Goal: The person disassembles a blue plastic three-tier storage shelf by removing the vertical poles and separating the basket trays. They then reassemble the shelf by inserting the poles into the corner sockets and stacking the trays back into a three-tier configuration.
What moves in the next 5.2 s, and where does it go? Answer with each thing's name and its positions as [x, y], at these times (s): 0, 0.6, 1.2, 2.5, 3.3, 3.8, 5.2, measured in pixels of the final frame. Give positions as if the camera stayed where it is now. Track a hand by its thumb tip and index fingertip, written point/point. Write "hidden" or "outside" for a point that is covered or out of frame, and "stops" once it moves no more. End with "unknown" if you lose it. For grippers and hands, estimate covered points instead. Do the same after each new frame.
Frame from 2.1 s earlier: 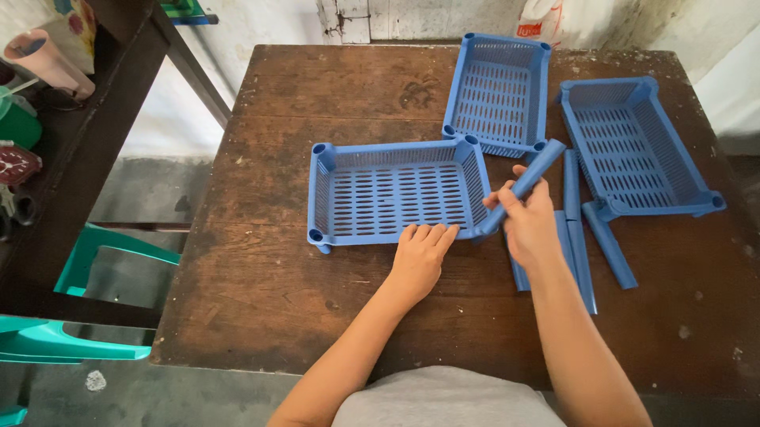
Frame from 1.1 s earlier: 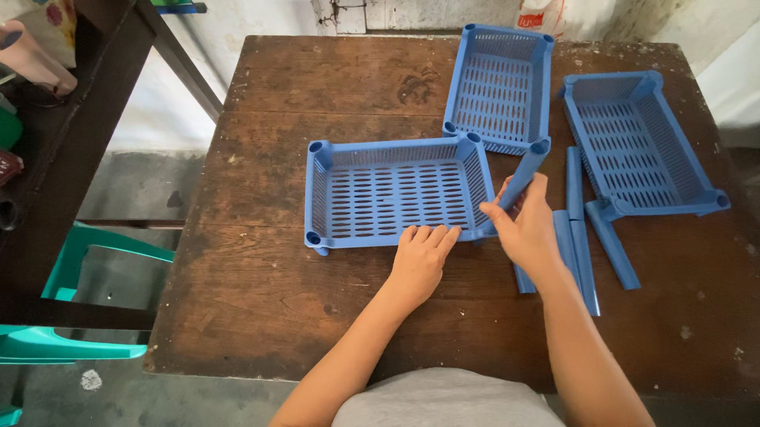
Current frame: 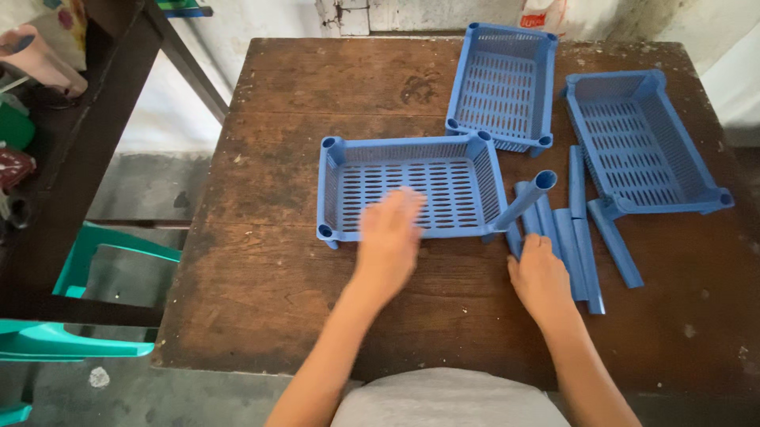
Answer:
blue plastic basket tray: [410, 190] [417, 193] [431, 195] [398, 208] [404, 212] [404, 212] [397, 218]
blue plastic pole: [514, 240] [520, 274] [360, 198] [289, 224] stops
blue plastic pole: [527, 208] [527, 208] [527, 208] [527, 208] [525, 129] [510, 123] [510, 134]
left hand: [415, 232]/[418, 199] [350, 247]/[335, 216] [359, 253]/[337, 214] [322, 254]/[269, 218] [440, 276]/[432, 261] [440, 275]/[432, 260] [251, 213]/[249, 196]
right hand: [508, 258]/[527, 248] [528, 298]/[533, 273] [354, 219]/[356, 191] [539, 212]/[544, 199] [520, 140]/[525, 123] [505, 142]/[514, 121] unknown

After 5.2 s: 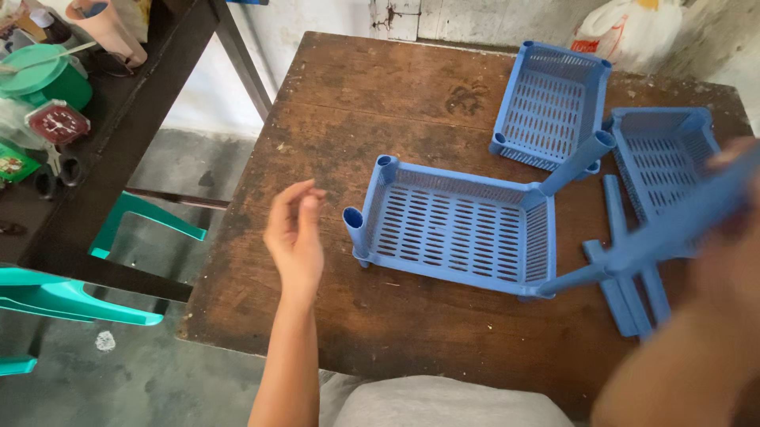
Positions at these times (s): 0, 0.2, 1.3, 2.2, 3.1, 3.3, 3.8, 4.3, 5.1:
blue plastic basket tray: [551, 107] [551, 107] [551, 107] [551, 107] [651, 57] [651, 46] [517, 115] [512, 158] [501, 154]
blue plastic pole: hidden [472, 147] [387, 123] [389, 135] [389, 135] [389, 135] [389, 135] hidden hidden
left hand: [315, 202]/[314, 186] [375, 241]/[352, 188] [380, 235]/[372, 208] [380, 232]/[375, 213] [379, 232]/[375, 213] [385, 232]/[376, 207] [373, 238]/[324, 175] [332, 189]/[335, 161] [352, 209]/[347, 186]

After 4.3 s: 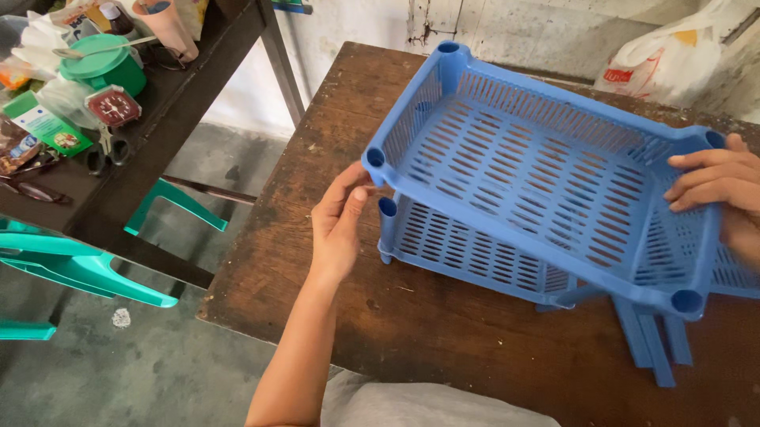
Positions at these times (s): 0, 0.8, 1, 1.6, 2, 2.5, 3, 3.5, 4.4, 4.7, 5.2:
blue plastic basket tray: [475, 247] [475, 247] [475, 247] [475, 247] [475, 247] [475, 247] [471, 235] [471, 237] [485, 226] [488, 211] [487, 207]
blue plastic basket tray: [540, 178] [530, 172] [530, 172] [533, 178] [533, 181] [539, 184] [513, 168] [536, 184] [503, 148] [511, 134] [505, 133]
blue plastic pole: [584, 293] [584, 293] [584, 293] [584, 293] [584, 293] [584, 293] [584, 293] [584, 293] [423, 238] [424, 193] [424, 193]
blue plastic pole: [387, 222] [389, 232] [394, 237] [419, 230] [436, 225] [458, 223] [425, 193] [674, 94] stops
left hand: [363, 191]/[368, 165] [381, 211]/[379, 189] [392, 215]/[368, 177] [399, 211]/[389, 186] [402, 211]/[395, 185] [406, 214]/[397, 183] [397, 175]/[383, 127] [431, 222]/[401, 160] [397, 178]/[379, 139] [412, 211]/[384, 155] [424, 203]/[418, 176]
right hand: [686, 204]/[688, 203] [661, 163]/[644, 168] [656, 166]/[642, 168] [685, 176]/[660, 168] [713, 220]/[713, 190] [661, 279]/[656, 267] [614, 199]/[612, 188] [594, 247]/[623, 225] [426, 278]/[432, 236] [552, 225]/[565, 207] [606, 193]/[641, 154]

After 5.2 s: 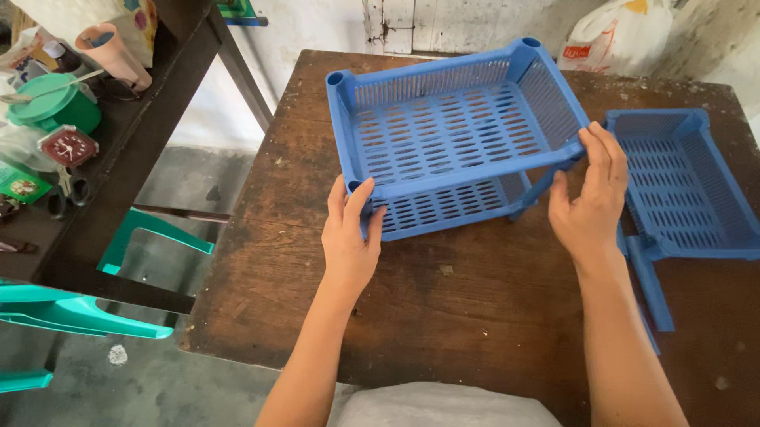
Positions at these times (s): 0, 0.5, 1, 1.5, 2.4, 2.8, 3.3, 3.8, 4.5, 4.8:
blue plastic basket tray: [451, 128] [442, 138] [449, 140] [485, 137] [485, 137] [477, 137] stops
blue plastic pole: [618, 217] [618, 217] [618, 217] [618, 217] [688, 189] outside [702, 132] [746, 104] [740, 125] [695, 123]
left hand: [382, 208]/[369, 182] [324, 187]/[309, 140] [361, 79]/[369, 49] [348, 106]/[343, 71] [450, 231]/[445, 203] [583, 211]/[599, 177] [578, 210]/[580, 177] stops
right hand: [560, 176]/[585, 134] [571, 188]/[592, 155] [556, 101]/[556, 70] [604, 90]/[607, 62] [648, 209]/[655, 207] [652, 155]/[663, 150] [611, 154]/[651, 150] [746, 167]/[738, 136] [745, 108]/[732, 97] [666, 135]/[664, 104]

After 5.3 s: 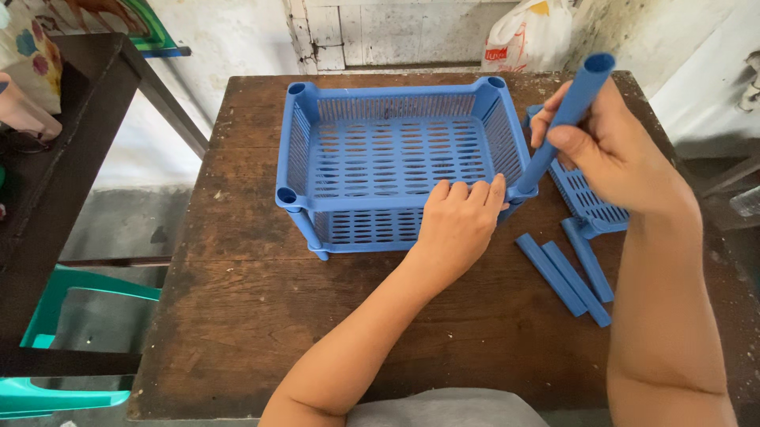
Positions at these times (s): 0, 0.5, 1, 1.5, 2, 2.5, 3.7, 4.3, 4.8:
blue plastic basket tray: [378, 227] [378, 227] [378, 227] [378, 227] [378, 227] [378, 227] [378, 227] [378, 227] [367, 239]
blue plastic basket tray: [401, 146] [398, 146] [397, 149] [397, 149] [402, 156] [402, 155] [402, 156] [405, 158] [375, 160]
blue plastic pole: [564, 123] [563, 143] stops
blue plastic pole: [551, 274] [551, 274] [529, 256] [490, 271] [272, 143] [245, 156] [270, 160] [266, 161] [212, 111]
blue plastic pole: [576, 283] [576, 283] [576, 283] [576, 283] [576, 283] [576, 283] [576, 283] [576, 283] [554, 269]
left hand: [503, 204]/[498, 177] [500, 205]/[497, 176] [413, 235]/[411, 202] [297, 229]/[237, 194] [310, 221]/[282, 194] [313, 220]/[250, 188] [315, 222]/[264, 188] [306, 225]/[269, 187] [279, 197]/[221, 169]
right hand: [553, 129]/[554, 105] [550, 154]/[556, 132] [517, 265]/[528, 244] [479, 256]/[481, 206] [265, 149]/[263, 103] [242, 180]/[248, 129] [252, 182]/[262, 141] [278, 224]/[284, 166] [551, 268]/[561, 258]

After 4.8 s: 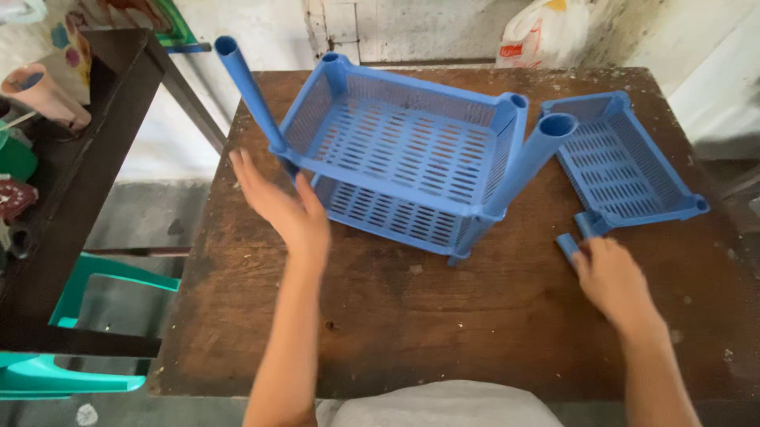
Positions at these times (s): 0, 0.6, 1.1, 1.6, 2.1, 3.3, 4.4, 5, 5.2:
blue plastic basket tray: [392, 217] [374, 207] [435, 226] [456, 225] [405, 241] [419, 229] stops
blue plastic basket tray: [401, 140] [405, 137] [448, 132] [455, 159] [449, 156] [457, 148] [461, 144] [458, 144] [454, 145]
blue plastic pole: [572, 253] [564, 132] [535, 185] [364, 252] [373, 204] [323, 128] [340, 135] [320, 149] [313, 131]
left hand: [308, 176]/[257, 146] [505, 231]/[480, 199] [398, 212]/[387, 176] [325, 159]/[320, 137] [333, 217]/[326, 176] [361, 203]/[321, 176] [363, 206]/[318, 179] [357, 209]/[323, 180] [348, 206]/[322, 174]
right hand: [569, 253]/[579, 245] [572, 115]/[552, 109] [543, 201]/[529, 182] [385, 264]/[378, 221] [383, 161]/[364, 165] [320, 133]/[328, 102] [332, 147]/[345, 130] [306, 154]/[323, 124] [325, 183]/[345, 137]

